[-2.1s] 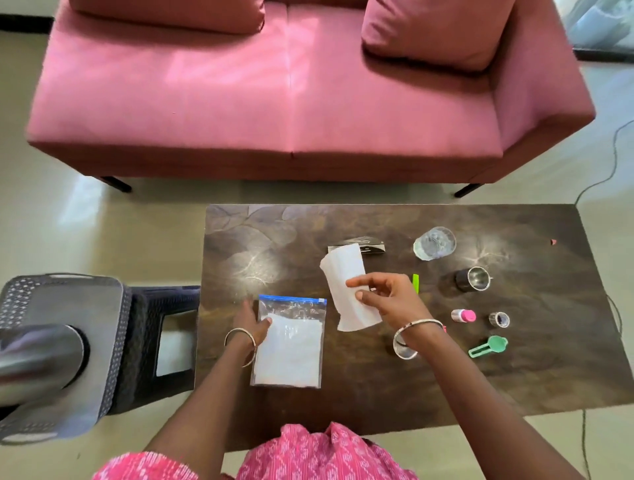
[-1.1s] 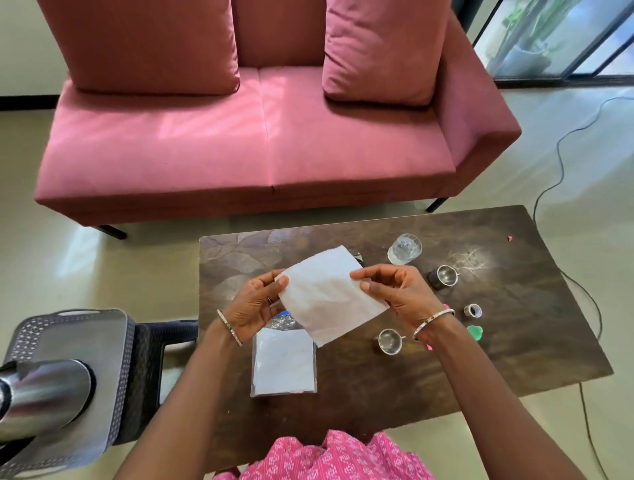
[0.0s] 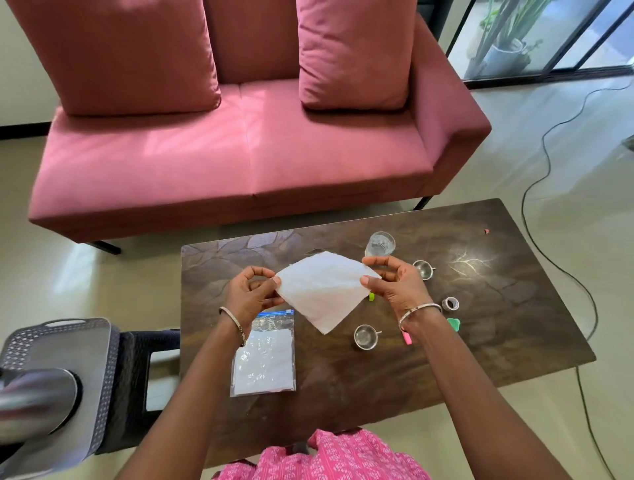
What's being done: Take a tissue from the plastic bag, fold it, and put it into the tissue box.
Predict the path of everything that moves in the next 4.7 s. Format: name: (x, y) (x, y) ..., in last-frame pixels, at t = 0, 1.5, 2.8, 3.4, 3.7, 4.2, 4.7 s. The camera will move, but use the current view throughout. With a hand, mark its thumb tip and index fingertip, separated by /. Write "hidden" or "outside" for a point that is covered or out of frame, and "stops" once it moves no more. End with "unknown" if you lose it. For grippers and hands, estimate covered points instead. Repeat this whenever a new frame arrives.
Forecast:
white tissue: (326, 289) (344, 274) (321, 260) (319, 259) stops
left hand: (279, 279)/(274, 277) (304, 270)/(299, 265) (295, 257)/(295, 260) (293, 259)/(293, 259) (291, 261)/(289, 261) (285, 259)/(287, 263) (282, 267)/(286, 265)
right hand: (360, 281)/(364, 264) (382, 265)/(382, 255) (338, 238)/(336, 257) (340, 250)/(338, 258) (341, 254)/(338, 264) stops

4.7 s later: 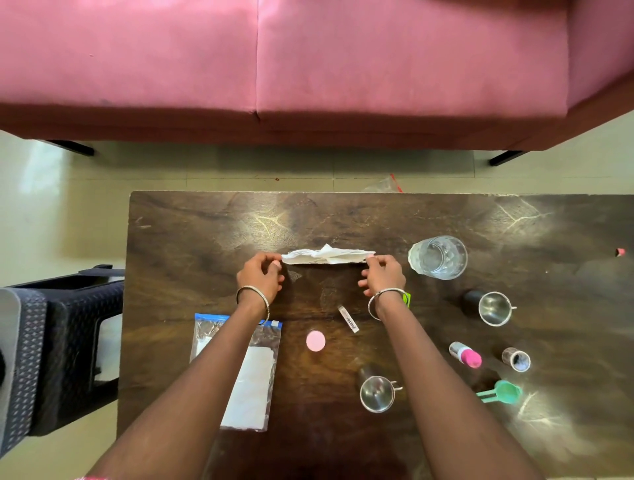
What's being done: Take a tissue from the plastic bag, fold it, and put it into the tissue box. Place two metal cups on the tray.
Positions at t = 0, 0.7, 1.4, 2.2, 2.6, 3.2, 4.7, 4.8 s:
small steel cup: (376, 392) (376, 392) (376, 392) (377, 388) (360, 404) outside outside outside
small steel cup: (490, 307) (490, 307) (490, 307) (484, 307) (489, 330) outside outside outside
left hand: (274, 261)/(280, 258) (250, 350)/(258, 349) (363, 413)/(356, 398) (387, 410)/(371, 371) (379, 427)/(346, 389) outside outside outside
right hand: (371, 258)/(368, 262) (361, 359)/(354, 364) (435, 420)/(430, 428) (475, 330)/(493, 290) (482, 352)/(500, 315) outside outside outside

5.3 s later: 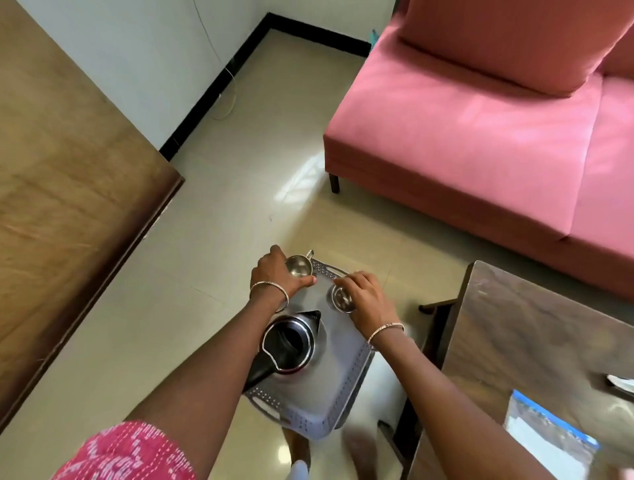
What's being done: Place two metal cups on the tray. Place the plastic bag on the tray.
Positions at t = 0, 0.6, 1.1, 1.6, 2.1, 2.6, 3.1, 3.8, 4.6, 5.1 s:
small steel cup: (298, 268) (304, 278) stops
small steel cup: (344, 298) (327, 296) (324, 297) (323, 296) (328, 295) stops
clear zip bag of tissues: (551, 442) (551, 442) (551, 442) (551, 442) (551, 442) (551, 442) (551, 442) (551, 442) (559, 471) outside
left hand: (319, 280)/(283, 261) (317, 287)/(290, 268) (317, 290)/(290, 275) (297, 278)/(285, 273) (294, 276)/(297, 277) (389, 373)/(390, 375) outside outside (531, 443)/(528, 449) outside/(604, 477)
right hand: (355, 303)/(338, 283) (341, 296)/(323, 283) (339, 298)/(325, 285) (340, 302)/(321, 279) (376, 340)/(366, 321) (474, 425)/(467, 414) outside outside (598, 474)/outside outside

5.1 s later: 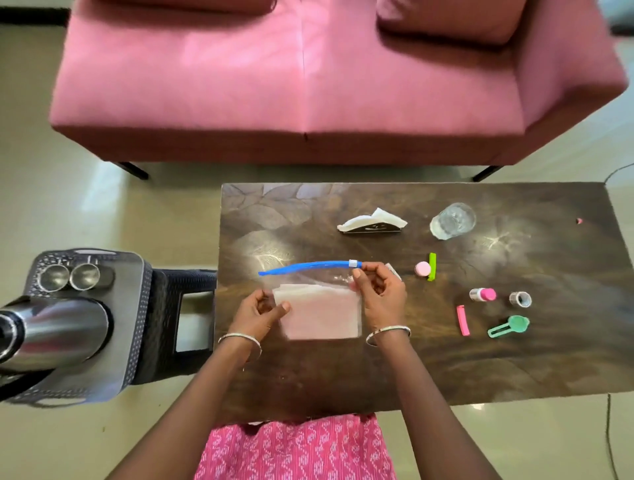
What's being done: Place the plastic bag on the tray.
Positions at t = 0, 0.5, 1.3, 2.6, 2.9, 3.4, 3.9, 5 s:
clear zip bag of tissues: (316, 301) (326, 354) (304, 374) (70, 328) (48, 286) (48, 275) (56, 278) (69, 281)
steel kettle with black handle: (48, 334) (48, 334) (48, 334) (48, 334) (53, 329) (66, 340) stops
left hand: (289, 307)/(282, 298) (335, 363)/(331, 326) (189, 384)/(192, 366) outside outside outside outside outside
right hand: (356, 271)/(356, 270) (359, 341)/(357, 342) (397, 376)/(403, 390) (41, 336)/(50, 330) (21, 283)/(27, 276) (28, 272)/(30, 267) (42, 280)/(35, 276) (117, 293)/(123, 284)

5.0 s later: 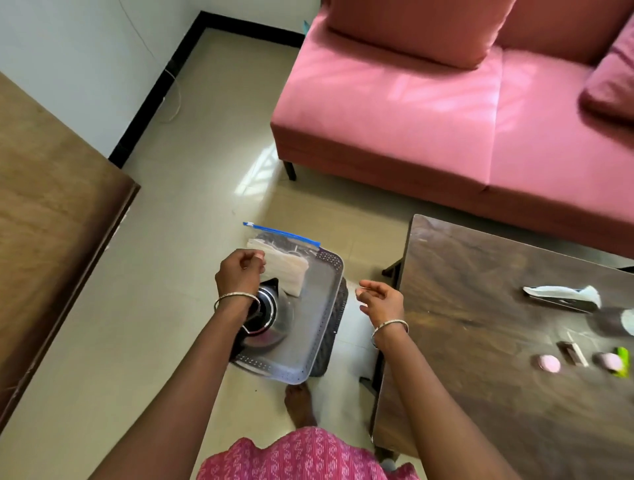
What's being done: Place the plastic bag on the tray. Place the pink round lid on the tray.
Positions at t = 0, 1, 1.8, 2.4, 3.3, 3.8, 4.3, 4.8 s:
small jar with round pink lid: (549, 363) (549, 363) (553, 365) (542, 370) (388, 343) (323, 296) (320, 275) (313, 271)
small jar with round pink lid: (611, 362) (611, 362) (614, 363) (612, 389) (436, 359) (351, 300) (335, 274) (324, 274)
left hand: (261, 256)/(264, 257) (582, 381)/(595, 383) (565, 382)/(560, 360) (555, 383)/(549, 363) (398, 357)/(389, 336) (326, 305)/(322, 290) (319, 279)/(315, 267) (315, 272)/(310, 262)
right hand: (359, 295)/(360, 287) outside (619, 378)/(615, 353) (611, 395)/(620, 386) (436, 372)/(439, 355) (346, 307)/(351, 293) (335, 280)/(337, 268) (328, 277)/(329, 268)

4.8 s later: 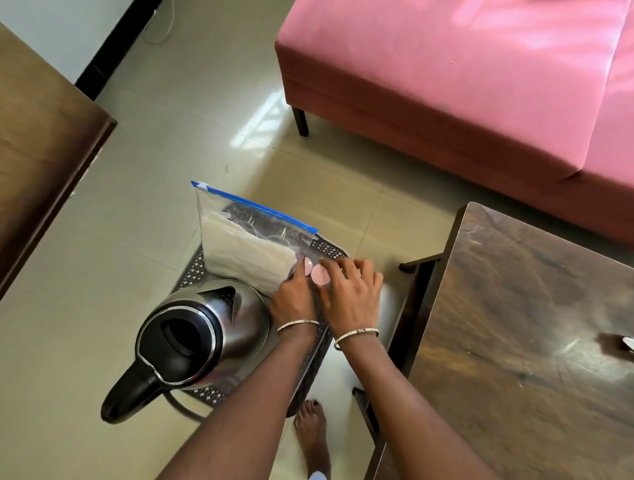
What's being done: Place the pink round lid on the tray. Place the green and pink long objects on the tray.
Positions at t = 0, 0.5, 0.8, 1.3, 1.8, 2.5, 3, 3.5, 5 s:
left hand: (307, 270)/(302, 253) (307, 277)/(297, 258) (299, 289)/(300, 265) (298, 290)/(297, 266) (316, 320)/(318, 316) outside/(582, 471) outside outside outside
right hand: (324, 282)/(327, 269) (332, 279)/(330, 278) (326, 281)/(326, 285) (324, 289)/(324, 285) (389, 346)/(382, 331) outside outside outside outside

